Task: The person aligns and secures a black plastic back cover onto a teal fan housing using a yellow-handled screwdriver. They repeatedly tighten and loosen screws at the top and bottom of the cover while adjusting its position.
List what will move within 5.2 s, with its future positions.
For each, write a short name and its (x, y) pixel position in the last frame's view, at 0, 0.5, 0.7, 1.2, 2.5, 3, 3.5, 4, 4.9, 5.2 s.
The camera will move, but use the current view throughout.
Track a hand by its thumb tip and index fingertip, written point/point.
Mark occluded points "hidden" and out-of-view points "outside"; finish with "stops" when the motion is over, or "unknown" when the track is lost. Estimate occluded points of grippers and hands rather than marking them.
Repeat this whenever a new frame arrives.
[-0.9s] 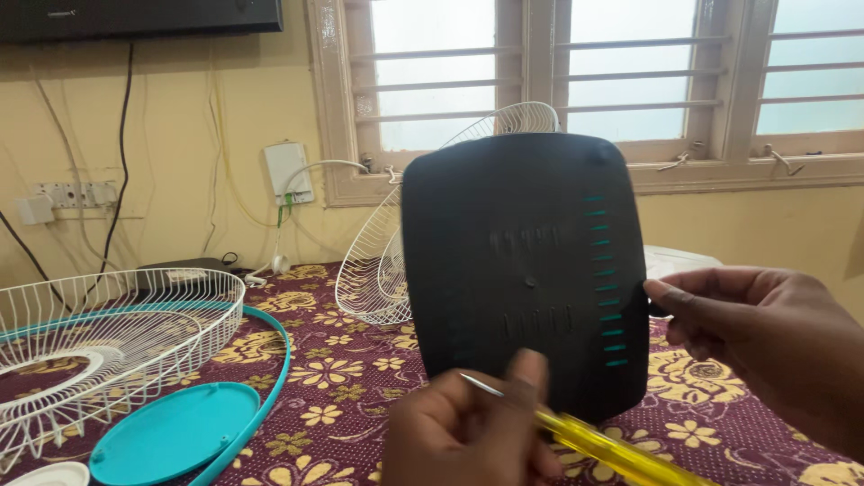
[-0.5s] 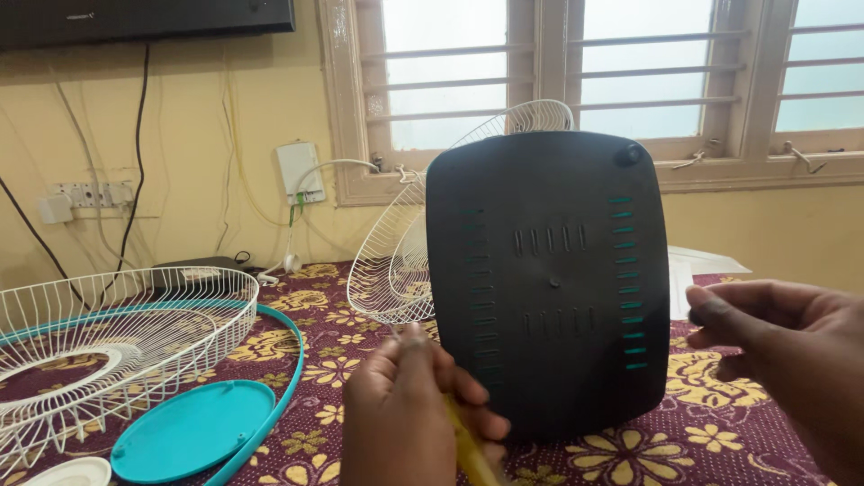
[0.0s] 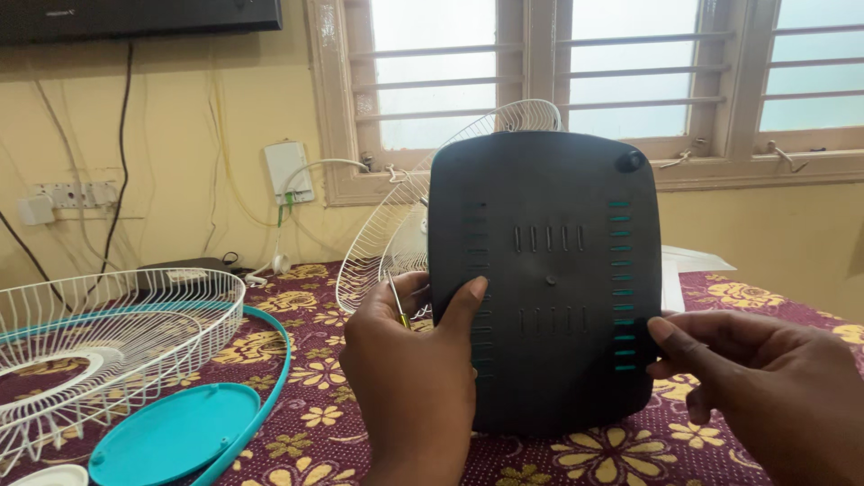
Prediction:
yellow-handled screwdriver: (402, 316) (390, 294) (393, 294) (395, 292) (388, 308) (392, 312) (393, 307) (390, 309) (387, 303) (386, 300)
left hand: (476, 290)/(428, 292) (483, 270)/(426, 284) (483, 265)/(427, 283) (486, 259)/(426, 290) (475, 273)/(427, 309) (472, 272)/(429, 308) (477, 268)/(431, 307) (475, 270)/(430, 308) (470, 262)/(427, 302) (472, 263)/(425, 300)
right hand: (668, 329)/(674, 334) (665, 333)/(670, 334) (659, 333)/(665, 336) (657, 337)/(665, 339) (601, 465)/(588, 440) (570, 306)/(572, 299) (507, 208)/(503, 208) outside/(567, 479) outside/(571, 473) (547, 340)/(549, 332)

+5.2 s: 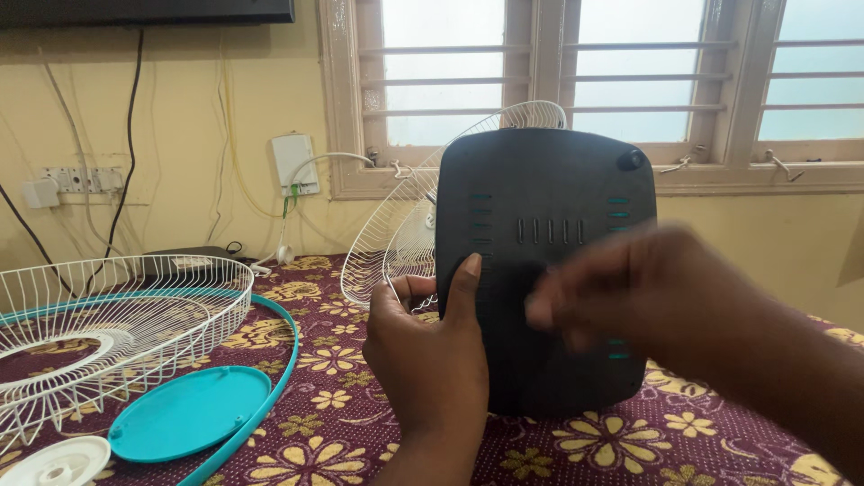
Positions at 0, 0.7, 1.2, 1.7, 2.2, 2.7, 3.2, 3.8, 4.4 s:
yellow-handled screwdriver: (391, 288) (389, 287) (413, 206) (427, 168) (429, 162) hidden hidden hidden hidden
small black rubber foot: hidden hidden hidden (458, 148) (480, 142) (474, 143) (497, 138) (474, 145) (470, 145)
left hand: (475, 254)/(429, 290) (474, 260)/(422, 283) (494, 221)/(419, 177) (491, 169)/(460, 138) (488, 156)/(458, 140) stops
right hand: (545, 329)/(547, 322) (462, 155)/(471, 143) (471, 158)/(475, 145) (473, 155)/(485, 145) (494, 148)/(489, 135) (479, 153)/(492, 148) (508, 128)/(507, 116) (492, 142)/(489, 138) (479, 146)/(481, 142)

